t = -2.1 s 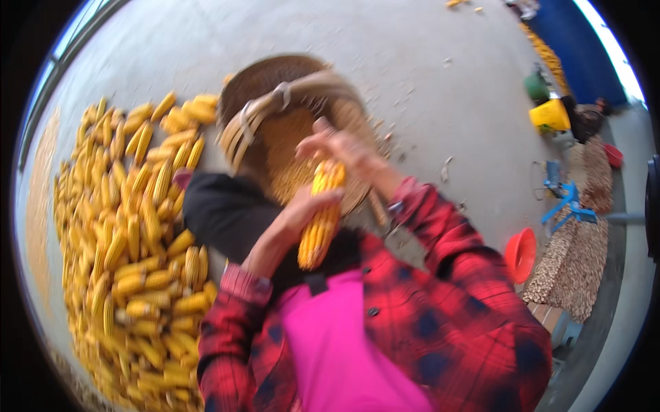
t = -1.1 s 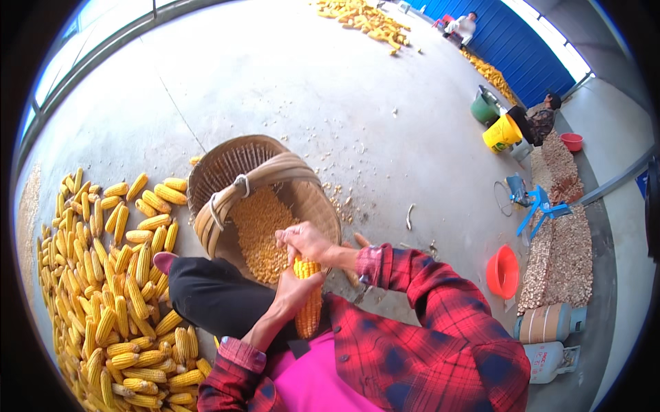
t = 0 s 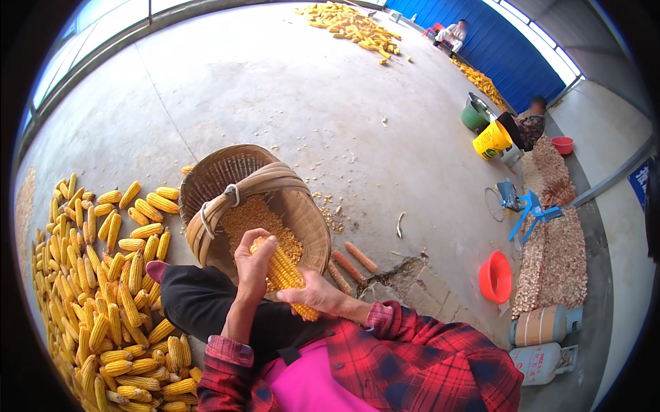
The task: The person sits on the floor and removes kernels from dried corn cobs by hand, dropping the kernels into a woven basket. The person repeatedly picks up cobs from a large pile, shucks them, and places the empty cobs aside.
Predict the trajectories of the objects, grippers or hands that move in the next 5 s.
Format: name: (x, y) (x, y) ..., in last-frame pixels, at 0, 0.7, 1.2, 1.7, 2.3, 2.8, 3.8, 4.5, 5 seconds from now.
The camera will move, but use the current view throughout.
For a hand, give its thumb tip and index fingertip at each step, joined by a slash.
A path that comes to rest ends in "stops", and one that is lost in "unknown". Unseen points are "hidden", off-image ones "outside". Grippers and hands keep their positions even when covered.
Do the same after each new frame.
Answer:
yellow dried corn cob: (284, 276) (299, 273) (295, 279) (295, 281) (301, 284) (307, 285) (300, 275) (297, 277) (302, 274)
left hand: (274, 239)/(270, 234) (264, 242)/(279, 244) (267, 233)/(278, 251) (271, 239)/(274, 251) (272, 242)/(278, 251) (276, 246)/(282, 256) (279, 253)/(280, 249) (285, 249)/(281, 248) (279, 254)/(280, 247)
right hand: (282, 294)/(278, 280) (303, 299)/(294, 279) (297, 302)/(298, 282) (297, 302)/(297, 280) (303, 304)/(296, 281) (308, 306)/(299, 282) (306, 298)/(296, 269) (299, 299)/(297, 269) (311, 296)/(300, 270)

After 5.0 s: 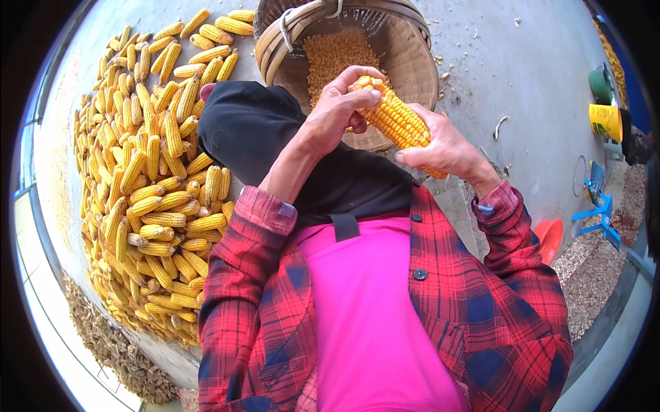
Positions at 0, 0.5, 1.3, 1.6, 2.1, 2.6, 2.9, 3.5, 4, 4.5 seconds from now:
yellow dried corn cob: (399, 124) (399, 120) (395, 120) (396, 121) (389, 121) (391, 115) (396, 115) (389, 119) (393, 109) (404, 89)
left hand: (379, 87)/(381, 80) (378, 88)/(379, 77) (380, 93)/(379, 77) (384, 93)/(380, 74) (385, 87)/(377, 79) (382, 85)/(376, 74) (382, 88)/(377, 75) (383, 82)/(374, 77) (372, 88)/(374, 72) (380, 112)/(384, 80)
right hand: (400, 155)/(396, 117) (402, 151)/(392, 116) (398, 151)/(393, 117) (395, 146)/(386, 118) (383, 149)/(384, 116) (395, 143)/(398, 105) (398, 149)/(391, 113) (393, 153)/(396, 116) (403, 143)/(398, 99) (431, 90)/(416, 68)

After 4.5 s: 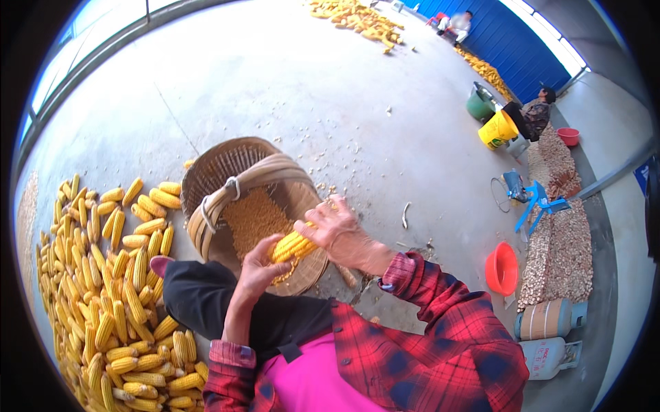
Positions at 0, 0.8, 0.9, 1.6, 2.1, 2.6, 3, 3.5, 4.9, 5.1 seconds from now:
yellow dried corn cob: (299, 242) (269, 221) (280, 222) (258, 237) (261, 233) (262, 232) (265, 227) (271, 233) (274, 238) (266, 241)
left hand: (289, 265)/(284, 239) (277, 259)/(270, 242) (267, 247)/(264, 236) (251, 230)/(265, 226) (258, 234)/(267, 229) (255, 233)/(268, 231) (271, 242)/(271, 235) (281, 255)/(277, 244) (261, 230)/(270, 226) (253, 227)/(264, 222)
right hand: (316, 235)/(300, 224) (265, 247)/(273, 230) (271, 242)/(277, 228) (259, 245)/(258, 222) (264, 253)/(267, 219) (263, 258)/(269, 218) (265, 270)/(271, 216) (275, 275)/(263, 241) (277, 245)/(270, 226) (279, 249)/(270, 227)

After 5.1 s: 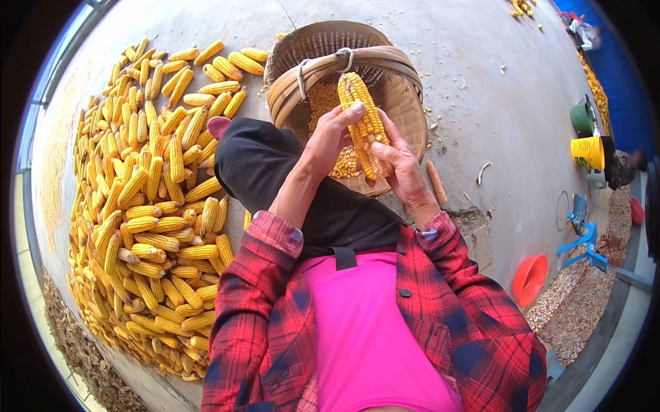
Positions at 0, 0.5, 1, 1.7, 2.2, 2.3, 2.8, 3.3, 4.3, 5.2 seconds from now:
yellow dried corn cob: (365, 126) (361, 132) (359, 136) (351, 136) (352, 123) (345, 124) (356, 130) (364, 125) stops
left hand: (357, 105)/(368, 106) (362, 111)/(363, 115) (364, 114)/(361, 116) (359, 119)/(354, 123) (363, 121)/(347, 112) (359, 121)/(345, 113) (351, 115)/(357, 113) (374, 145)/(375, 131) (381, 136)/(377, 121) (380, 135)/(381, 124)
right hand: (380, 137)/(373, 113) (373, 135)/(365, 118) (380, 133)/(366, 121) (361, 143)/(358, 130) (391, 121)/(393, 105) (410, 103)/(410, 84) (352, 161)/(346, 155) (357, 163)/(353, 147) (352, 161)/(358, 143) (356, 162)/(361, 135)

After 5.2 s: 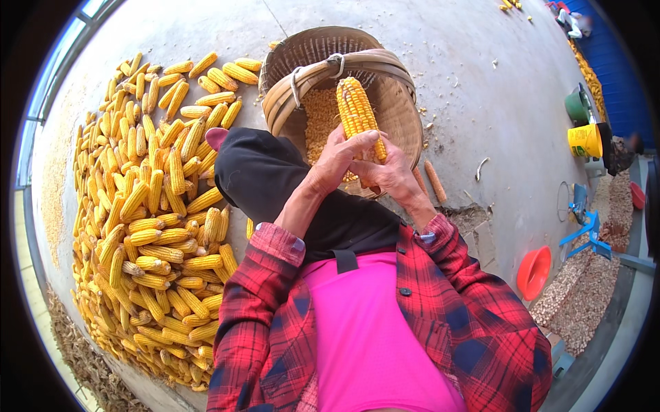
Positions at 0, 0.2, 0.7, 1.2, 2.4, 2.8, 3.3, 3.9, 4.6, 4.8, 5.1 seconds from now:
yellow dried corn cob: (362, 128) (362, 129) (356, 125) (363, 123) (353, 131) (363, 135) (360, 136) (357, 144) (341, 140) stops
left hand: (374, 138)/(375, 127) (373, 144)/(374, 130) (374, 137)/(368, 128) (376, 143)/(372, 126) (345, 113)/(358, 114) (363, 124)/(364, 115) (353, 115)/(358, 114) (356, 116)/(355, 118) (336, 114)/(340, 118) (327, 112)/(334, 115) (330, 116)/(338, 116)
right hand: (353, 166)/(356, 139) (354, 165)/(354, 140) (351, 166)/(357, 144) (360, 163)/(365, 140) (370, 147)/(357, 133) (384, 136)/(364, 143) (378, 139)/(360, 139) (367, 141)/(355, 140) (366, 131)/(361, 125) (402, 79)/(387, 83) (344, 130)/(341, 132)

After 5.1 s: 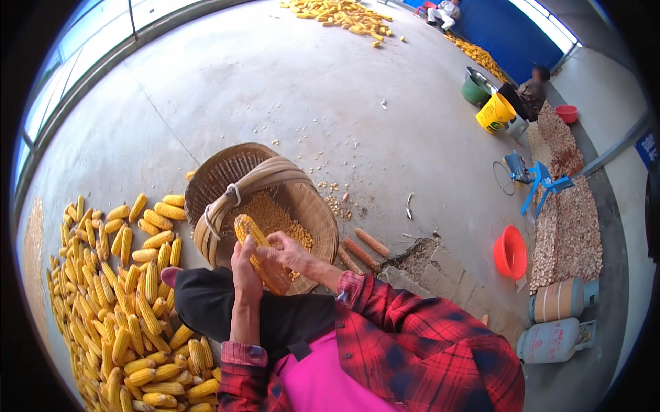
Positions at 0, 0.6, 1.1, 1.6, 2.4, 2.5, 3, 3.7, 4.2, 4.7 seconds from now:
yellow dried corn cob: (262, 254) (266, 257) (273, 259) (271, 257) (271, 253) (272, 254) (270, 250) (274, 240) stops
left hand: (246, 239)/(253, 236) (249, 236)/(260, 235) (257, 234)/(268, 230) (260, 232)/(262, 229) (260, 231)/(263, 228) (262, 231)/(265, 228) (257, 228)/(263, 227) (277, 238)/(277, 234) stops
right hand: (260, 248)/(263, 246) (263, 257)/(253, 257) (266, 260)/(259, 249) (269, 254)/(261, 247) (269, 248)/(260, 245) (267, 249)/(260, 245) (270, 240)/(262, 244) (274, 258)/(270, 227) (273, 262)/(269, 222) (274, 262)/(270, 219)

